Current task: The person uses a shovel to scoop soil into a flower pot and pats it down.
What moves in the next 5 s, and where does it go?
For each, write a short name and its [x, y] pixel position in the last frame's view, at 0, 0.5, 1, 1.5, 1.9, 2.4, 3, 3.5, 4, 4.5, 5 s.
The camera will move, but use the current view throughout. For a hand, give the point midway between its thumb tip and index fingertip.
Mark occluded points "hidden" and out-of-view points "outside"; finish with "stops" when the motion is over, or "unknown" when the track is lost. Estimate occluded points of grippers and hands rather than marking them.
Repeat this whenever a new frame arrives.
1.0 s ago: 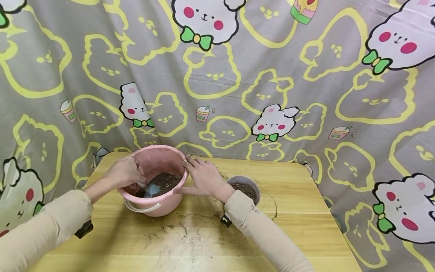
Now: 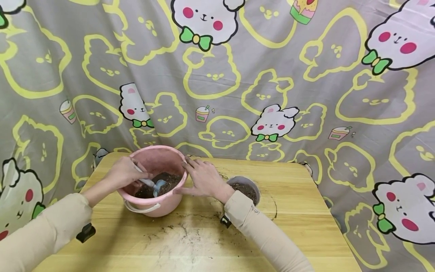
small light blue shovel: [152, 184] [154, 181] [154, 179] [148, 176] [143, 175] [142, 174] [142, 172] [142, 171] [144, 168] [149, 165] [161, 163]
left hand: [148, 179] [148, 176] [145, 172] [135, 169] [128, 168] [127, 168] [125, 165] [126, 163] [127, 160] [130, 156] [145, 153]
right hand: [178, 177] [177, 177] [177, 176] [177, 177] [177, 177] [177, 177] [177, 177] [177, 177] [183, 177] [207, 177] [232, 184]

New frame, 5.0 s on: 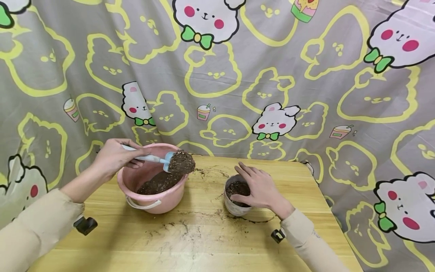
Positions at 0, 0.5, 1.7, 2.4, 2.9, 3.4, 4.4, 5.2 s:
small light blue shovel: [162, 160] [190, 165] [225, 177] [223, 175] [221, 169] [218, 171] [186, 163] [144, 160]
left hand: [146, 151] [180, 154] [223, 169] [221, 168] [218, 162] [216, 163] [177, 156] [130, 153]
right hand: [233, 182] [247, 191] [252, 193] [252, 193] [252, 193] [252, 193] [233, 185] [191, 179]

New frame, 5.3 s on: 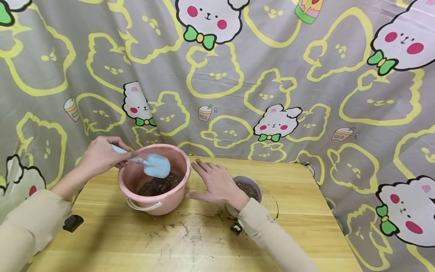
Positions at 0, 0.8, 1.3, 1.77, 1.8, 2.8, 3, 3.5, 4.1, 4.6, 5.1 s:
small light blue shovel: [144, 162] [150, 165] [152, 168] [160, 173] [159, 173] [162, 178] [162, 178] [161, 177] [158, 173] [150, 171] [148, 170]
left hand: [131, 154] [145, 159] [144, 163] [154, 169] [154, 169] [159, 171] [157, 171] [156, 169] [148, 163] [138, 162] [134, 163]
right hand: [189, 180] [180, 176] stops

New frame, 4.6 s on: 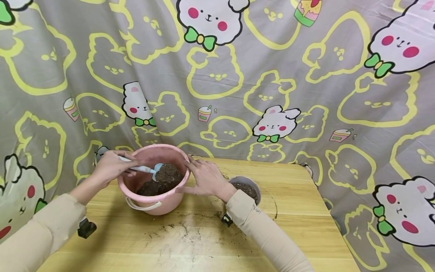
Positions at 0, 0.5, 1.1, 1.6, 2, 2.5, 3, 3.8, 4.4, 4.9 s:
small light blue shovel: [150, 171] [148, 170] [148, 169] [149, 168] [153, 164] [178, 164] [206, 168] [224, 175] [226, 172] [222, 171]
left hand: [138, 162] [134, 163] [133, 161] [133, 159] [138, 155] [165, 154] [199, 158] [222, 168] [226, 168] [219, 166]
right hand: [179, 176] [179, 176] [180, 176] [181, 175] [198, 175] [236, 183] [249, 193] stops

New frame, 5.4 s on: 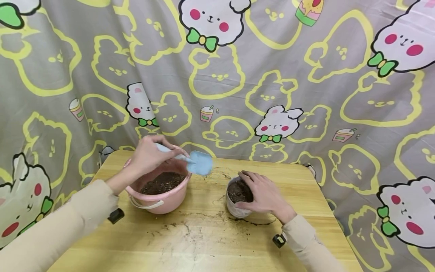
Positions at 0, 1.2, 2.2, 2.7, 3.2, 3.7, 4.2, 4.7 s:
small light blue shovel: [187, 159] [150, 165] [159, 175] [162, 181] [163, 181] [162, 178] [158, 175] [151, 171]
left hand: [176, 151] [145, 159] [154, 170] [159, 176] [159, 175] [154, 169] [148, 165] [136, 162]
right hand: [237, 189] [182, 176] stops

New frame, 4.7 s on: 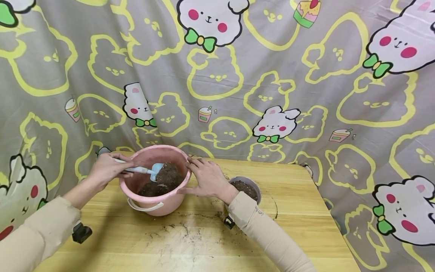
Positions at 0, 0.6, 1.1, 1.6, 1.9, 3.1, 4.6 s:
small light blue shovel: [149, 172] [149, 168] [153, 164] [173, 159] [198, 164] [227, 178] [230, 188]
left hand: [134, 163] [133, 159] [137, 155] [159, 148] [189, 154] [227, 172] [225, 185]
right hand: [181, 178] [182, 178] [196, 178] [238, 184] [251, 192] [254, 196] [253, 195]

